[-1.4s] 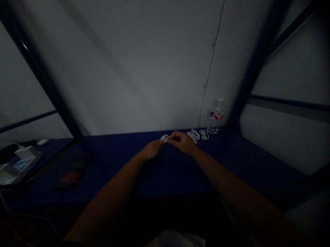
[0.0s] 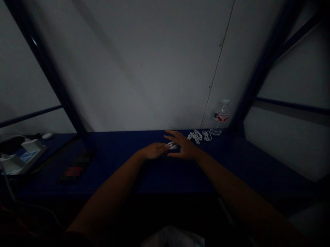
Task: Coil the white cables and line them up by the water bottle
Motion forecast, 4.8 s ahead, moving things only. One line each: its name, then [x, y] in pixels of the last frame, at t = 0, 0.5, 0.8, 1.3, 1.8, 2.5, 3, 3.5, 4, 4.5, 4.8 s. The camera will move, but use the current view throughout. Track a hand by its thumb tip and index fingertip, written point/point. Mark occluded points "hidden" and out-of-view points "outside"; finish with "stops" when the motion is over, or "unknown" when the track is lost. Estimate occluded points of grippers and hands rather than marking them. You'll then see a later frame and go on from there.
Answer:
coiled white cable: [171, 146] [172, 142] [170, 143] [168, 144] [166, 139] [163, 137] [159, 143] [159, 146] stops
left hand: [170, 146]/[168, 155] [169, 145]/[167, 152] [168, 145]/[168, 151] [171, 149]/[171, 147] [169, 142]/[169, 146] [167, 136]/[165, 138] [164, 138]/[164, 142] [164, 141]/[163, 146] [163, 140]/[164, 145] [165, 140]/[167, 146] [165, 139]/[167, 145]
right hand: [170, 156]/[164, 137] [170, 152]/[167, 139] [170, 150]/[168, 144] [170, 149]/[168, 146] [171, 145]/[167, 144] [169, 142]/[168, 144] [171, 144]/[167, 142] [171, 144]/[168, 144] [169, 148]/[162, 143] [168, 148]/[163, 148] [166, 146]/[164, 147]

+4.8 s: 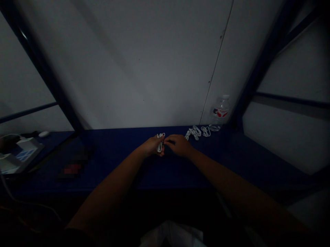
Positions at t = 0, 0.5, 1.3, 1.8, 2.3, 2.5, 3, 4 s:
coiled white cable: [160, 142] [163, 141] [166, 138] [165, 139] [165, 139] [165, 140] [163, 139] [160, 135]
left hand: [164, 136]/[166, 142] [168, 141]/[169, 138] [165, 146]/[167, 146] [166, 139]/[164, 131] [165, 141]/[167, 138] [163, 139]/[165, 141] [164, 134]/[163, 138] [164, 137]/[163, 135]
right hand: [165, 143]/[163, 143] [167, 141]/[166, 143] [169, 138]/[169, 139] [168, 139]/[167, 140] [169, 139]/[169, 139] [168, 139]/[168, 140] [168, 140]/[166, 140] [170, 137]/[169, 130]

